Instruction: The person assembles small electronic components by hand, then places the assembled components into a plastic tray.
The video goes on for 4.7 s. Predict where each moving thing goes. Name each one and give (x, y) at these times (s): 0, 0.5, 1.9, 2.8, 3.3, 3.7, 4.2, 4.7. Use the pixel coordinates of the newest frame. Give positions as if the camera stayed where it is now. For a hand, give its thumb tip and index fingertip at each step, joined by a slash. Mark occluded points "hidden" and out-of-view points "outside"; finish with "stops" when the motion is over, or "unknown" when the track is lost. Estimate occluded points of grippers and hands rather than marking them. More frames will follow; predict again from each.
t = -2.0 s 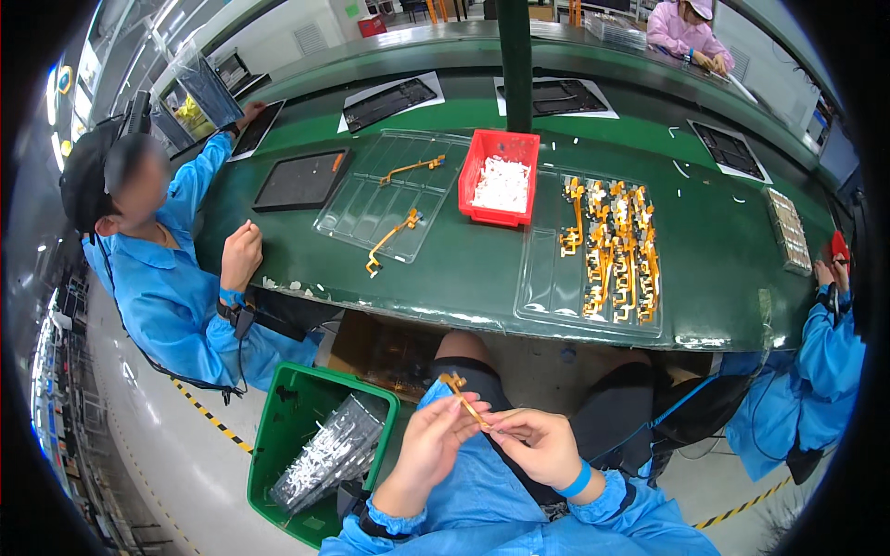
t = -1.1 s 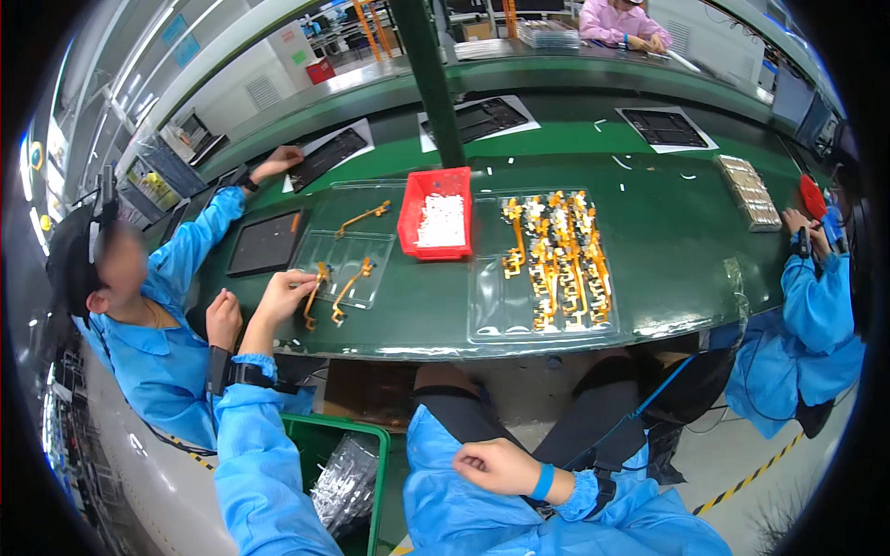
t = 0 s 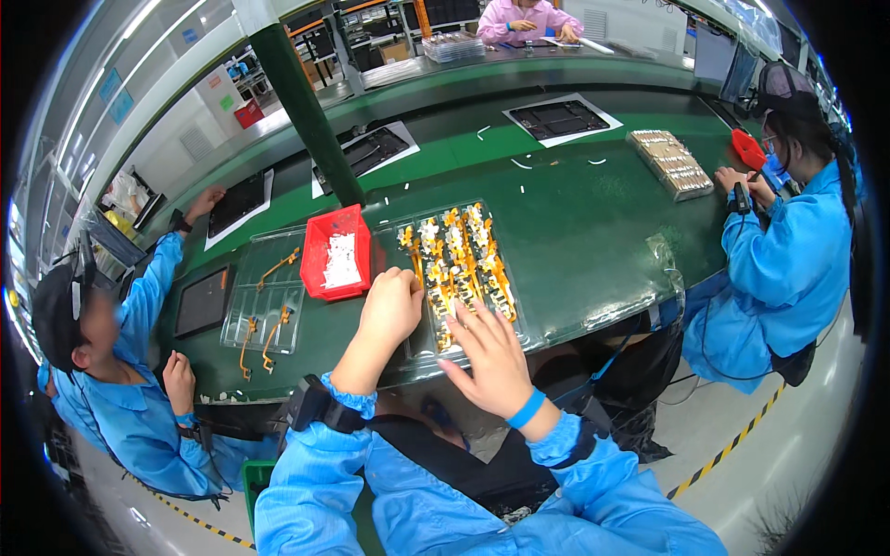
orange flex cable: (416, 259) (399, 276) (370, 494) (400, 501) (397, 495) (404, 478) (408, 485) (407, 489)
left hand: (417, 292)/(414, 290) (392, 266)/(391, 273) (349, 517)/(362, 524) (379, 517)/(387, 528) (361, 515)/(366, 521) (347, 489)/(349, 483) (424, 500)/(412, 492) (416, 499)/(411, 496)
right hand: (450, 357)/(456, 320) outside (430, 473)/(406, 479) (432, 470)/(406, 476) (441, 479)/(425, 481) (437, 486)/(425, 472) (429, 493)/(410, 476) (426, 492)/(414, 481)

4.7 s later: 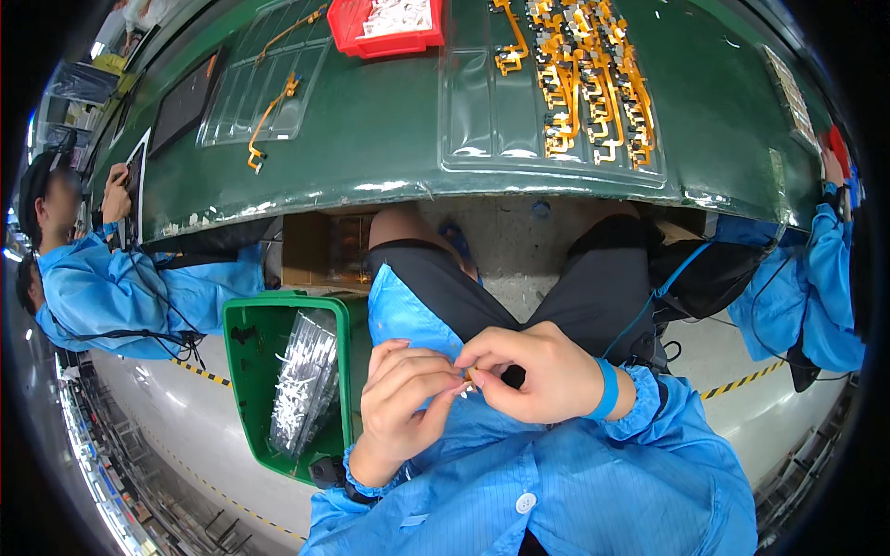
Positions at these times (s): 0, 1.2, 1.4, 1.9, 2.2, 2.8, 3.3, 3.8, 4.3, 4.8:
orange flex cable: (466, 382) (475, 355) (476, 355) (476, 375) (473, 362) (506, 381) (497, 349) (492, 348) (481, 351) (475, 353)
left hand: (456, 382)/(454, 380) (478, 378)/(466, 379) (473, 375)/(467, 375) (450, 365)/(439, 362) (293, 389)/(283, 377) (465, 377)/(473, 388) (474, 348)/(465, 327) (483, 360)/(487, 338) (462, 361)/(464, 342) (302, 406)/(273, 397)
right hand: (481, 379)/(468, 362) (491, 344)/(478, 332) (492, 344)/(479, 335) (498, 365)/(482, 354) (501, 349)/(479, 339) (545, 358)/(524, 354) (523, 363)/(509, 359) (507, 361)/(498, 351) (502, 367)/(489, 357) (513, 367)/(493, 360)

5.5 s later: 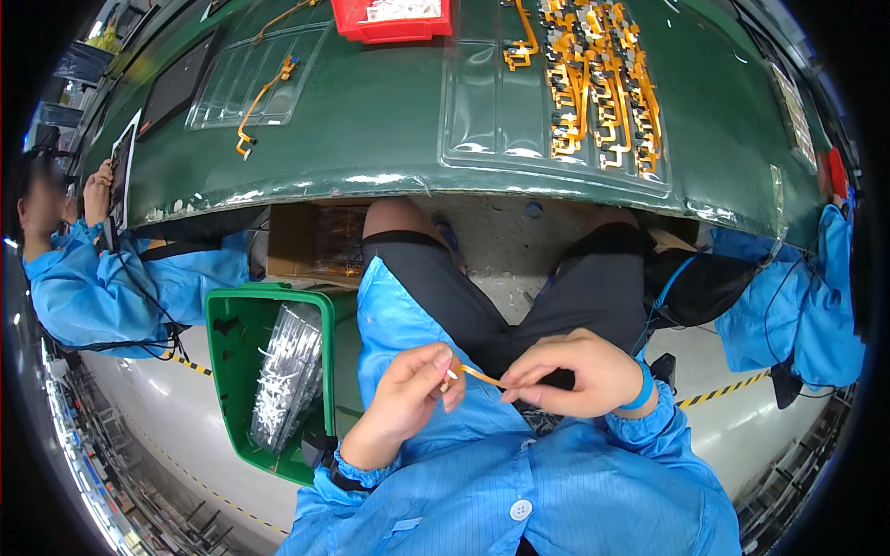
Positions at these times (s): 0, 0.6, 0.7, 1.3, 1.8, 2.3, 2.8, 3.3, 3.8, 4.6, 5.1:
orange flex cable: (481, 377) (470, 350) (467, 350) (471, 352) (463, 354) (457, 366) (448, 359) (441, 370) (460, 356) (459, 351) (463, 341)
left hand: (441, 353)/(454, 382) (460, 359)/(456, 347) (457, 356)/(455, 344) (462, 358)/(464, 351) (451, 356)/(449, 349) (457, 363)/(448, 362) (272, 376)/(270, 373) (424, 381)/(430, 362) (443, 357)/(448, 358) (439, 352)/(445, 360) (443, 359)/(442, 340)
right hand: (529, 391)/(511, 382) (488, 358)/(475, 351) (484, 358)/(472, 351) (485, 357)/(474, 356) (481, 368)/(467, 363) (477, 372)/(460, 370) (469, 375)/(451, 358) (459, 383)/(439, 373) (467, 372)/(461, 369) (468, 370)/(461, 365) (480, 361)/(469, 354)

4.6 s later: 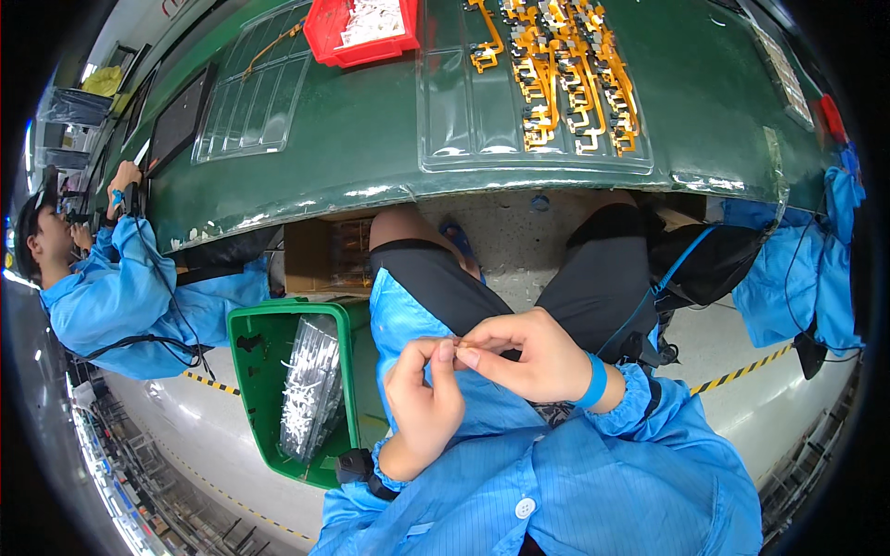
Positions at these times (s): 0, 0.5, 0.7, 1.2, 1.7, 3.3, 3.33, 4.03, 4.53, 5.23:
orange flex cable: (460, 345) (462, 335) (461, 337) (461, 340) (463, 344) (476, 348) (475, 345) (461, 328) (464, 326) (466, 338)
left hand: (442, 347)/(449, 355) (445, 353)/(441, 335) (452, 349)/(453, 333) (457, 351)/(453, 342) (452, 351)/(450, 341) (458, 353)/(464, 348) (457, 352)/(464, 346) (451, 338)/(451, 324) (458, 341)/(457, 327) (461, 349)/(458, 336)
right hand: (469, 362)/(463, 358) (480, 352)/(470, 347) (479, 353)/(477, 345) (481, 355)/(473, 345) (479, 357)/(472, 352) (483, 365)/(474, 361) (483, 365)/(474, 360) (484, 350)/(473, 334) (491, 347)/(479, 330) (492, 352)/(475, 339)

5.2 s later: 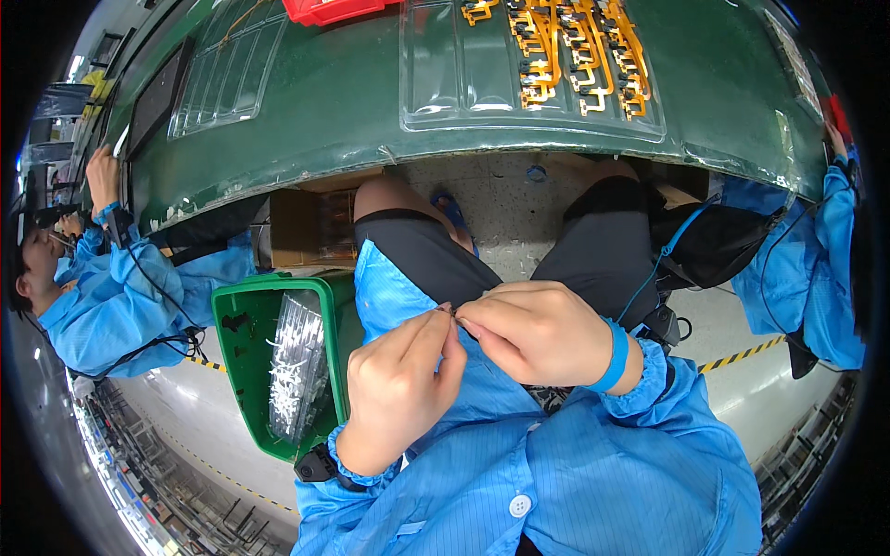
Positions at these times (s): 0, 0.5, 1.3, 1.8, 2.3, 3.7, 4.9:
orange flex cable: (455, 317) (456, 325) (469, 332) (472, 324) (472, 324) (461, 317) (462, 315)
left hand: (450, 329)/(447, 315) (448, 335)/(447, 330) (443, 341)/(453, 321) (460, 342)/(466, 327) (456, 341)/(462, 323) (444, 327)/(447, 307) (450, 324)/(448, 306)
right hand: (484, 332)/(465, 318) (479, 335)/(477, 328) (487, 339)/(472, 350) (482, 347)/(477, 342) (486, 342)/(474, 342) (488, 335)/(474, 319) (487, 330)/(470, 311)

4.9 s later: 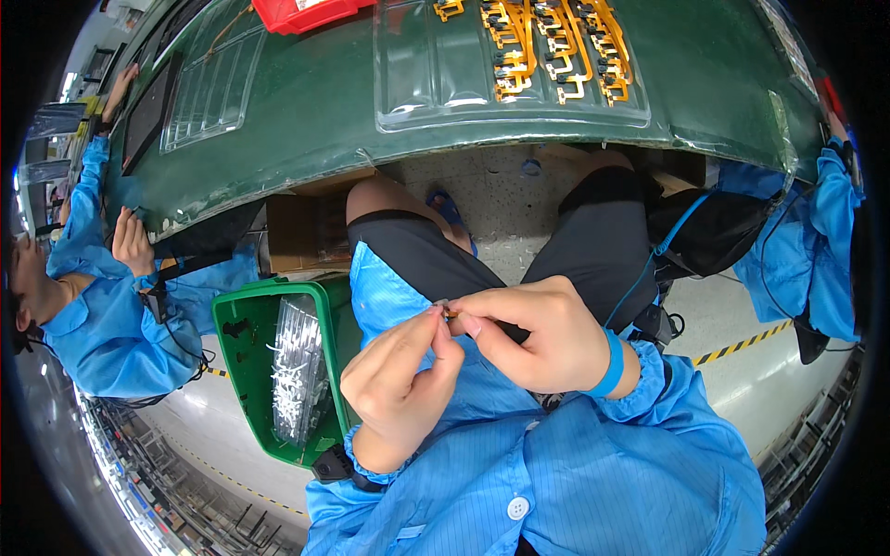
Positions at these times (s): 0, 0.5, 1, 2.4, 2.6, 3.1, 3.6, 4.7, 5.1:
orange flex cable: (449, 314) (446, 311) (446, 321) (255, 130) (243, 135) (215, 115) stops
orange flex cable: (449, 7) (449, 7) (449, 7) (449, 7) (449, 7) (449, 7) (444, 2) outside (442, 7)
left hand: (437, 324)/(434, 306) (439, 323)/(435, 308) (433, 328)/(424, 319) (251, 113)/(253, 103) (244, 112)/(245, 104) (207, 85)/(212, 80) (454, 29)/(447, 17) outside/(418, 1) (439, 9)/(436, 5)
right hand: (473, 329)/(455, 310) (473, 331)/(450, 310) (474, 331)/(448, 309) (376, 242)/(355, 212) (385, 257)/(365, 244) (480, 234)/(464, 219) (538, 106)/(553, 50) unknown

